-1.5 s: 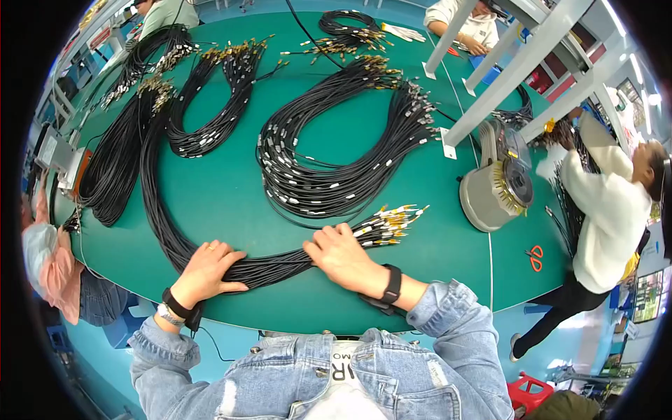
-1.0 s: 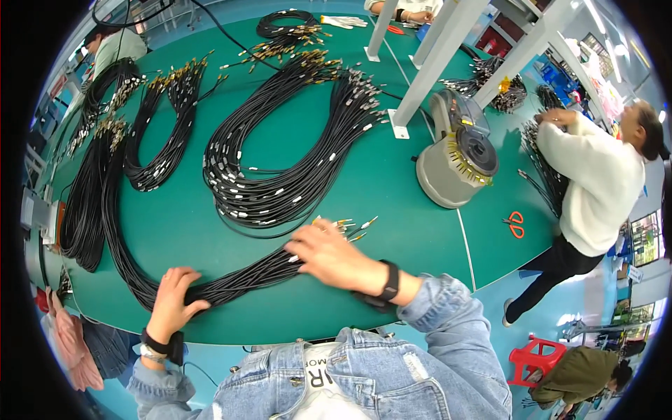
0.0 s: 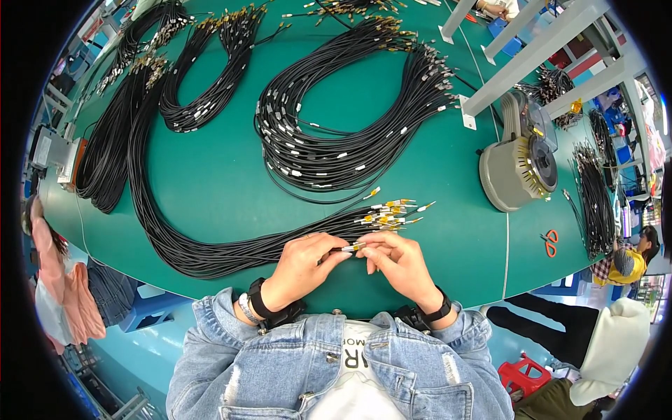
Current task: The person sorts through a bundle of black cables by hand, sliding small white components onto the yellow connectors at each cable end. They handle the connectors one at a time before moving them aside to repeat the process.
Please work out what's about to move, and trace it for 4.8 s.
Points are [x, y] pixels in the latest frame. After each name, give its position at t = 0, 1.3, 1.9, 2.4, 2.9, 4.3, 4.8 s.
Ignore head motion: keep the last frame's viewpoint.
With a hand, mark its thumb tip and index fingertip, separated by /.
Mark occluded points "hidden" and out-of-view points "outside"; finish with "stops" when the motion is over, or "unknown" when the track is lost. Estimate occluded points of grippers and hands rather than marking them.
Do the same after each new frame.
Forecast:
black cable end with white sleeve: hidden hidden [373, 228] [368, 242] [367, 242] [374, 247] hidden
left hand: [345, 256]/[343, 246] [354, 258]/[353, 249] [352, 234]/[347, 228] [358, 249]/[356, 242] [362, 250]/[361, 239] [368, 254]/[369, 243] [364, 239]/[363, 229]
right hand: [365, 252]/[360, 242] [375, 244]/[372, 249] [389, 236]/[388, 227] [381, 235]/[379, 235] [380, 234]/[379, 236] [381, 241]/[379, 246] [389, 232]/[390, 222]

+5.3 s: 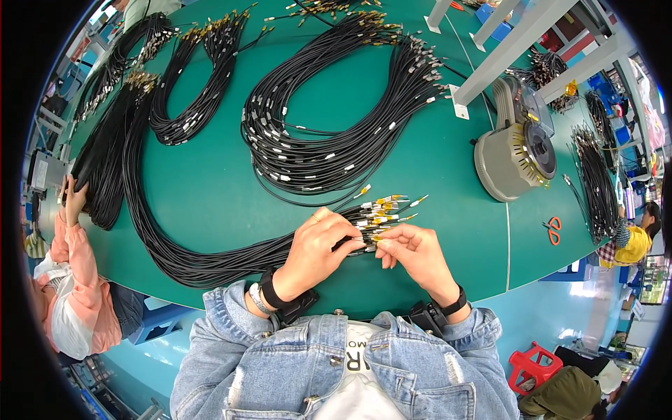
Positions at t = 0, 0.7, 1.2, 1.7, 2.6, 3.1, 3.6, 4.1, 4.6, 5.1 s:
black cable end with white sleeve: hidden hidden hidden hidden [377, 225] [382, 234] [382, 238] [384, 242] stops
left hand: [359, 243]/[357, 235] [366, 255]/[367, 244] [369, 255]/[370, 245] [372, 257]/[373, 245] [365, 226]/[364, 218] [375, 242]/[376, 229] [377, 245]/[377, 235] [382, 249]/[380, 242] stops
right hand: [380, 244]/[376, 241] [380, 250]/[376, 251] [381, 244]/[379, 254] [382, 243]/[380, 255] [392, 226]/[393, 227] [396, 229]/[390, 242] [394, 233]/[390, 246] [393, 236]/[395, 250] [391, 235]/[391, 252] [391, 240]/[392, 255]

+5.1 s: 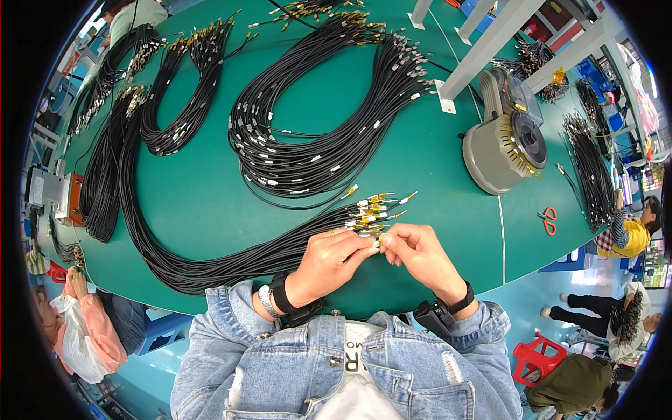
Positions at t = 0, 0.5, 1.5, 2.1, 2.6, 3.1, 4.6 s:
black cable end with white sleeve: [376, 244] [375, 252] [373, 271] hidden hidden hidden hidden
left hand: [372, 251]/[370, 244] [371, 258]/[370, 248] [333, 267]/[332, 261] [344, 287]/[344, 274] [367, 265]/[366, 255] [366, 265]/[365, 251] [370, 272]/[369, 260]
right hand: [380, 238]/[383, 253] [382, 246]/[385, 262] [382, 269]/[379, 256] [382, 255]/[376, 251] [383, 252]/[380, 261] [382, 251]/[381, 263] [382, 257]/[382, 270]

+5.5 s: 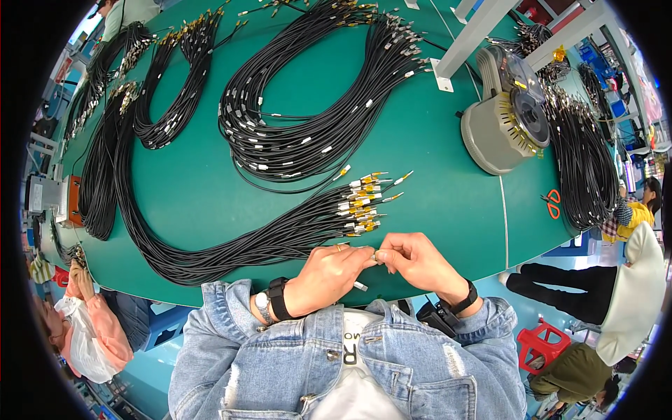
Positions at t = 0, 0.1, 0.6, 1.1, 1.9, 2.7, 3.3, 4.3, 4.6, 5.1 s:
black cable end with white sleeve: [375, 256] [375, 257] [372, 278] hidden hidden hidden hidden hidden hidden hidden
black cable end with white sleeve: hidden hidden [361, 249] [363, 255] [369, 252] [375, 261] [376, 265] hidden hidden hidden
left hand: [369, 265]/[370, 254] [370, 267]/[370, 255] [368, 285]/[369, 275] [348, 262]/[343, 255] [363, 259]/[366, 247] [366, 268]/[373, 255] [369, 272]/[376, 259] [361, 246]/[361, 236] [363, 249]/[363, 237] [367, 257]/[371, 244]
right hand: [377, 254]/[381, 265] [377, 255]/[382, 265] [379, 277]/[383, 284] [377, 253]/[379, 246] [379, 255]/[378, 259] [377, 260]/[383, 271] [376, 264]/[378, 272] [380, 236]/[382, 247] [379, 239]/[378, 248] [377, 246]/[378, 257]

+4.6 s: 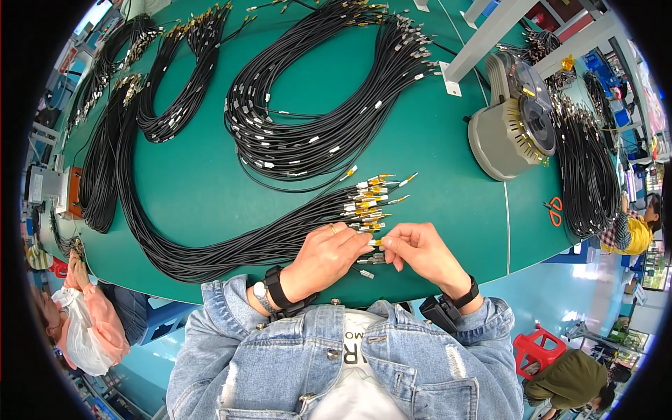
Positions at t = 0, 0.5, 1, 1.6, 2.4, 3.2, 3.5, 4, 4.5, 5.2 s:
black cable end with white sleeve: [374, 243] [378, 250] [376, 259] hidden hidden hidden hidden hidden hidden hidden
black cable end with white sleeve: hidden hidden [346, 237] [350, 247] [359, 254] hidden hidden hidden hidden hidden
black cable end with white sleeve: hidden hidden hidden hidden hidden [362, 237] [366, 241] [365, 246] [368, 244] [372, 249]
left hand: [367, 251]/[368, 239] [371, 259]/[376, 247] [334, 257]/[334, 249] [340, 252]/[341, 243] [349, 259]/[352, 250] [350, 257]/[351, 242] [352, 256]/[354, 243] [362, 253]/[359, 244] [362, 253]/[363, 242] [364, 256]/[370, 244]
right hand: [383, 241]/[382, 251] [381, 248]/[382, 260] [386, 251]/[389, 252] [363, 251]/[364, 246] [363, 253]/[364, 260] [377, 242]/[380, 238] [379, 239]/[383, 236] [379, 246]/[377, 251] [378, 243]/[378, 247] [378, 245]/[379, 254]

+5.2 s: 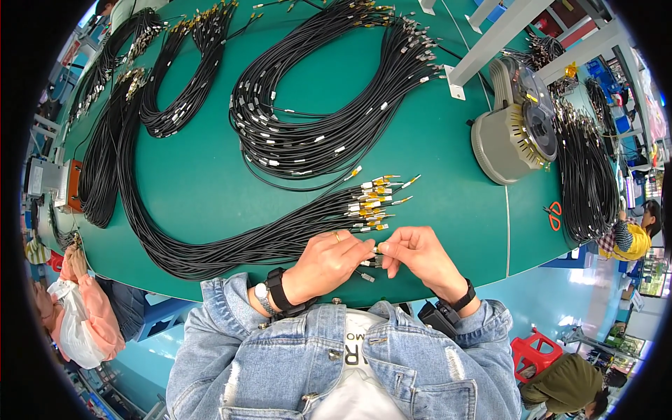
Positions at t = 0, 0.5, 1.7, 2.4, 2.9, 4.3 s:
black cable end with white sleeve: hidden hidden [375, 232] [375, 243] [377, 247] [379, 240]
left hand: [367, 256]/[373, 244] [365, 256]/[373, 245] [362, 253]/[364, 241] [367, 248]/[366, 239] [374, 255]/[374, 244] [342, 236]/[347, 227]

